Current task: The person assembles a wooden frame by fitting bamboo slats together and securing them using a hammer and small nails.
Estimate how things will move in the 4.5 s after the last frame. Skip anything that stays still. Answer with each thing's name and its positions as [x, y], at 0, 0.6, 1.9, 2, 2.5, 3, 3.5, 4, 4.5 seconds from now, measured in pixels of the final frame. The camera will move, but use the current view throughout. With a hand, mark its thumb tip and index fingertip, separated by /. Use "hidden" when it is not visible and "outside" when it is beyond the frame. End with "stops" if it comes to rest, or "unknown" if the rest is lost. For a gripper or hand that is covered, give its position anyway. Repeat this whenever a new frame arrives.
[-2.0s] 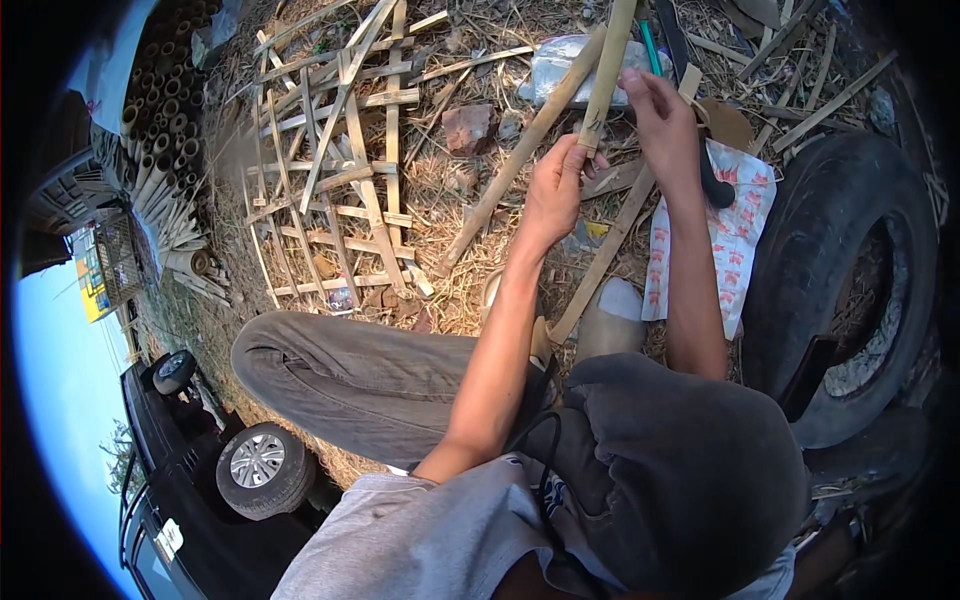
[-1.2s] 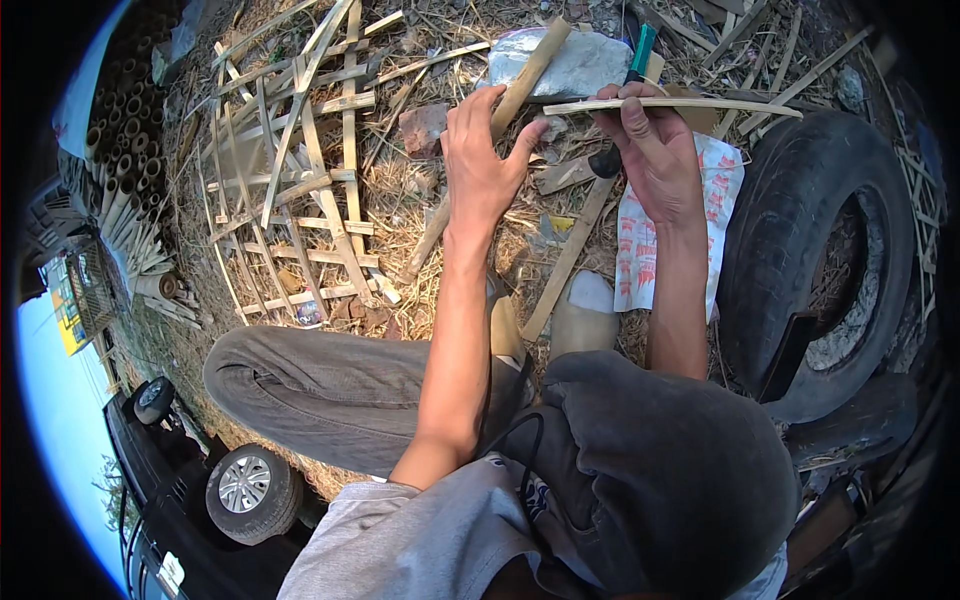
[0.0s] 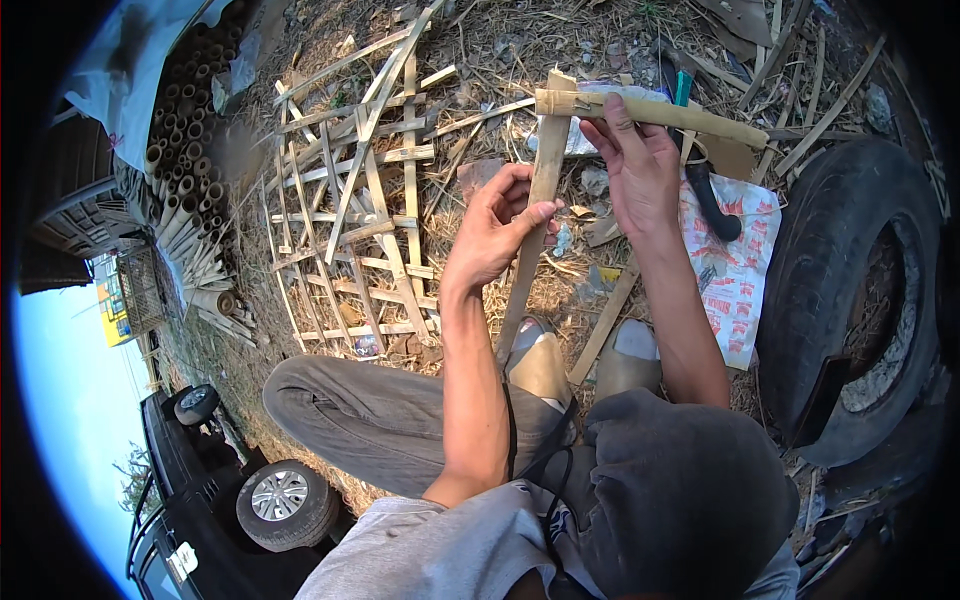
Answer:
short wide bamboo slat: [655, 112] [628, 103] [667, 28] [582, 15] [600, 78] [591, 112] [580, 113] [571, 117] [569, 113]
flat tan bamboo slat: [537, 217] [524, 240] [470, 201] [465, 201] [498, 239] [504, 244] [498, 244] [481, 249] [494, 254]
flat tan bamboo slat: [612, 307] [612, 307] [676, 214] [679, 199] [740, 96] [665, 239] [685, 219] [674, 220] [658, 235]
left hand: [553, 203]/[545, 182] [545, 115]/[544, 124] [450, 33]/[462, 31] [435, 42]/[447, 45] [499, 107]/[507, 112] [506, 122]/[511, 124] [494, 123]/[497, 125] [484, 133]/[485, 131] [486, 138]/[490, 144]
right hand: [615, 103]/[607, 101] [572, 101]/[571, 103] [657, 169]/[673, 174] [653, 155]/[669, 159] [731, 38]/[751, 85] [666, 186]/[656, 204] [688, 191]/[677, 210] [678, 193]/[666, 212] [666, 190]/[670, 207]

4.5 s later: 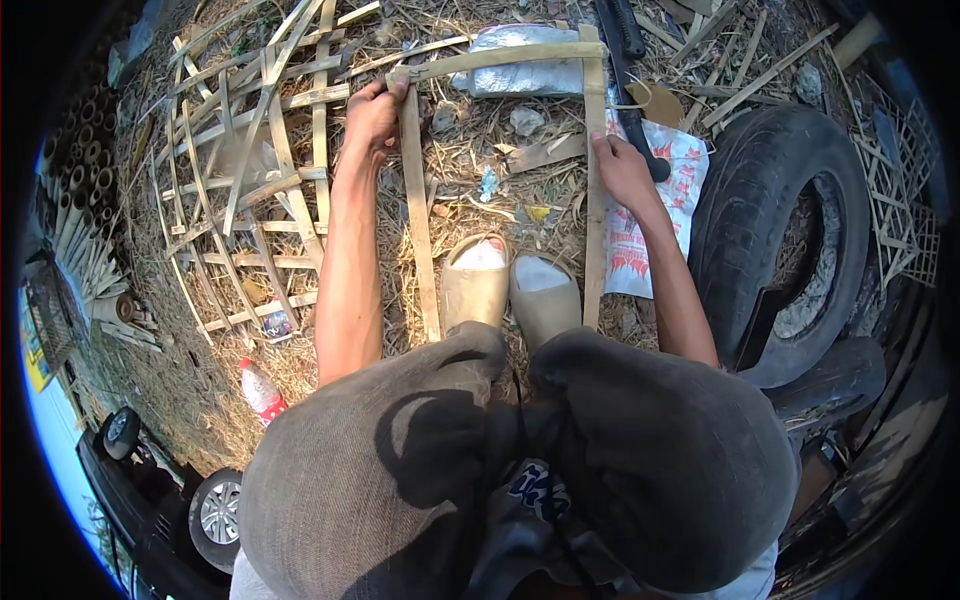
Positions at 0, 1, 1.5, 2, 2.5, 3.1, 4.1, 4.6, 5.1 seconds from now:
short wide bamboo slat: [502, 55] [502, 62] [501, 70] [500, 77] [499, 85] [496, 71] [475, 57] [493, 55] [486, 56]
flat tan bamboo slat: [417, 202] [417, 198] [429, 273] [432, 254] [418, 210] [414, 202] [391, 203] [404, 199] [403, 199]
flat tan bamboo slat: [595, 177] [598, 175] [591, 219] [593, 198] [595, 178] [594, 178] [596, 178] [605, 175] [611, 173]
left hand: [409, 78]/[411, 86] [402, 77]/[397, 87] [401, 71]/[400, 76] [412, 78]/[410, 95] [410, 94]/[413, 100] [399, 80]/[396, 81] [383, 76]/[367, 80] [397, 74]/[393, 79] [393, 68]/[396, 79]
right hand: [598, 136]/[598, 152] [603, 90]/[606, 110] [596, 54]/[603, 80] unknown

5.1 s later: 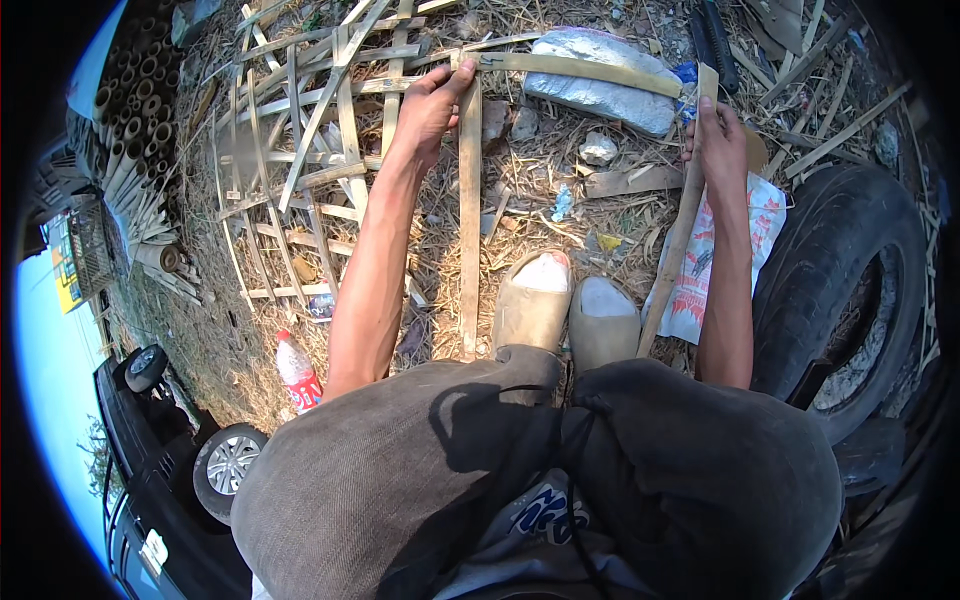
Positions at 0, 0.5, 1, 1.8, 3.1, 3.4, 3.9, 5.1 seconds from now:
flat tan bamboo slat: [470, 202] [466, 205] [446, 209] [365, 284] [542, 218] [540, 229] [518, 209] [519, 197]
flat tan bamboo slat: [687, 210] [680, 202] [695, 198] [669, 187] stops
large bamboo lattice panel: [300, 157] [300, 157] [300, 157] [300, 157] [312, 144] [323, 122] [308, 138] [308, 138]
long narrow bamboo strip: hidden hidden hidden hidden hidden hidden [853, 102] [817, 45]
left hand: [471, 64]/[474, 76] [473, 72]/[470, 74] [432, 106]/[438, 104] [342, 206]/[347, 186] [364, 199]/[345, 197] [321, 195]/[312, 194] [476, 169]/[477, 160] [528, 152]/[544, 177]
right hand: [701, 97]/[693, 107] [674, 119]/[688, 105] [694, 137]/[704, 118] [518, 178]/[526, 153] [541, 193]/[538, 195] [526, 224]/[519, 220] [510, 218]/[509, 219] [788, 76]/[787, 91]

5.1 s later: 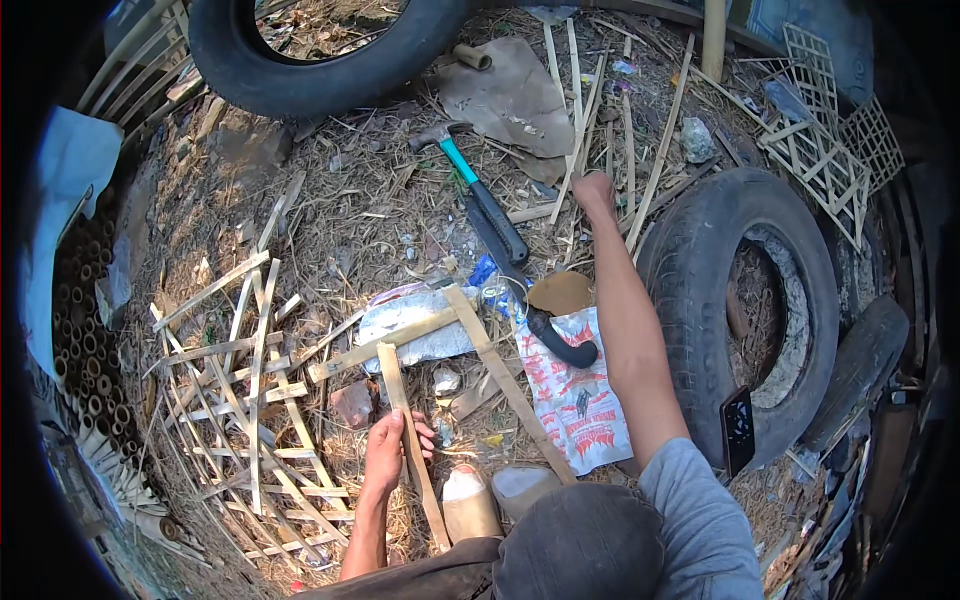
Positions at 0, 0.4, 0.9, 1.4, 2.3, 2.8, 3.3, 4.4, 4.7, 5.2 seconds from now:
flat tan bamboo slat: [411, 442] [387, 442] [375, 446] [345, 465] [361, 455] [351, 463] [407, 447] [387, 454] [386, 454] [393, 448]
long narrow bamboo strip: [590, 127] [624, 212] [421, 381] [438, 338] [375, 344] [405, 238] stops
bunch of thin bamboo strips: [657, 150] [657, 150] [657, 150] [657, 150] [657, 150] [657, 150] [655, 171] [492, 136] [287, 220] [258, 291]
bunch of pale bamboo strips: [570, 97] [570, 97] [570, 97] [570, 97] [570, 97] [570, 97] [570, 97] [570, 97] [570, 97] [569, 160]
left hand: [400, 409]/[424, 415] [372, 392]/[387, 395] [341, 397]/[358, 389] [290, 409]/[318, 415] [319, 391]/[322, 383] [316, 413]/[325, 405] [396, 405]/[401, 406] [370, 407]/[375, 403] [369, 405]/[378, 405] [388, 394]/[395, 399]
right hand: [585, 176]/[591, 188] [679, 266]/[667, 275] [625, 330]/[618, 348] [628, 286]/[624, 292] [542, 231]/[533, 239] [494, 208]/[503, 198] [594, 188]/[660, 185] [441, 165]/[460, 160] [270, 272]/[286, 262] [576, 163]/[588, 170]

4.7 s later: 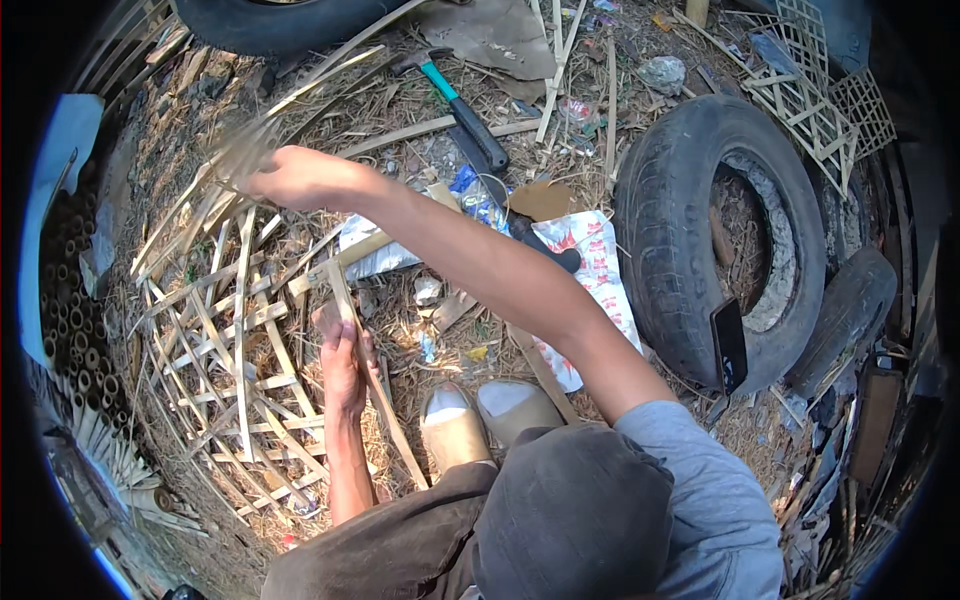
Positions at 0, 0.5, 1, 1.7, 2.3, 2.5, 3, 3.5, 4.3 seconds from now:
flat tan bamboo slat: [369, 372] [377, 363] [451, 235] [355, 322] [332, 382] [348, 378] [379, 372] [369, 380] [379, 377]
bunch of thin bamboo strips: [270, 135] [239, 211] [239, 211] [239, 211] [239, 211] [239, 211] [239, 211] [239, 211] hidden
bunch of pale bamboo strips: [558, 52] [552, 82] [572, 66] [478, 65] [296, 134] [296, 134] [296, 134] [296, 134] hidden
long bamboo slat with white spot: hidden hidden hidden hidden hidden hidden hidden [328, 136] [388, 230]
left hand: [351, 320]/[360, 320] [371, 305]/[378, 312] [477, 157]/[482, 171] [342, 262]/[356, 268] [316, 314]/[328, 315] [329, 311]/[343, 315] [378, 323]/[392, 330] [358, 331]/[374, 337] [344, 315]/[362, 316]
right hand: [252, 177]/[268, 175] [559, 86]/[571, 94] [562, 92]/[576, 93] [436, 131]/[439, 143] [412, 174]/[414, 173] [422, 188]/[430, 167] [328, 109]/[314, 93] [336, 95]/[327, 74] [374, 249]/[373, 221]

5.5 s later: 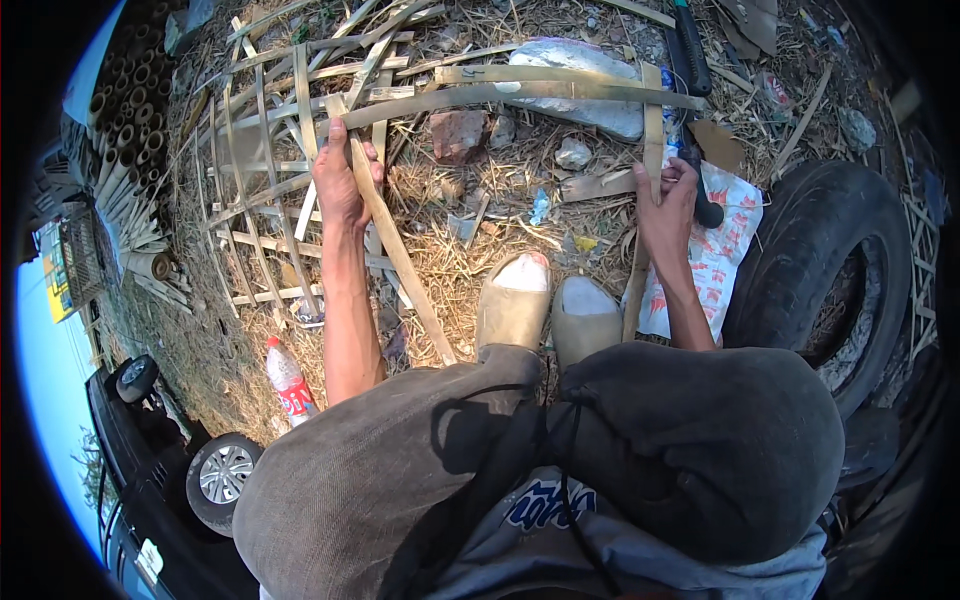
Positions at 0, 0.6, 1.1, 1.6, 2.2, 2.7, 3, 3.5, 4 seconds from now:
flat tan bamboo slat: [384, 228] [349, 248] [329, 265] [326, 264] [380, 225] [429, 215] [390, 213] [402, 219] [410, 215]
flat tan bamboo slat: [650, 202] [664, 175] [677, 157] [702, 95] [649, 169] [673, 171] [646, 203] [647, 188] [644, 186]
long bamboo slat with white spot: [518, 90] [478, 94] [459, 101] [469, 114] [507, 101] [522, 68] [488, 61] [504, 84] [504, 74]
left hand: [334, 121]/[359, 134] [295, 154]/[321, 156] [268, 172]/[296, 172] [262, 174]/[289, 168] [329, 109]/[362, 116] [412, 74]/[438, 96] [354, 87]/[380, 103] [371, 97]/[401, 115] [373, 86]/[400, 103]
right hand: [638, 166]/[666, 164] [640, 93]/[662, 88] [641, 84]/[654, 79] outside/[668, 2] [611, 117]/[633, 115] [640, 89]/[655, 105] [636, 134]/[634, 178] [647, 117]/[649, 120] [663, 108]/[645, 129]

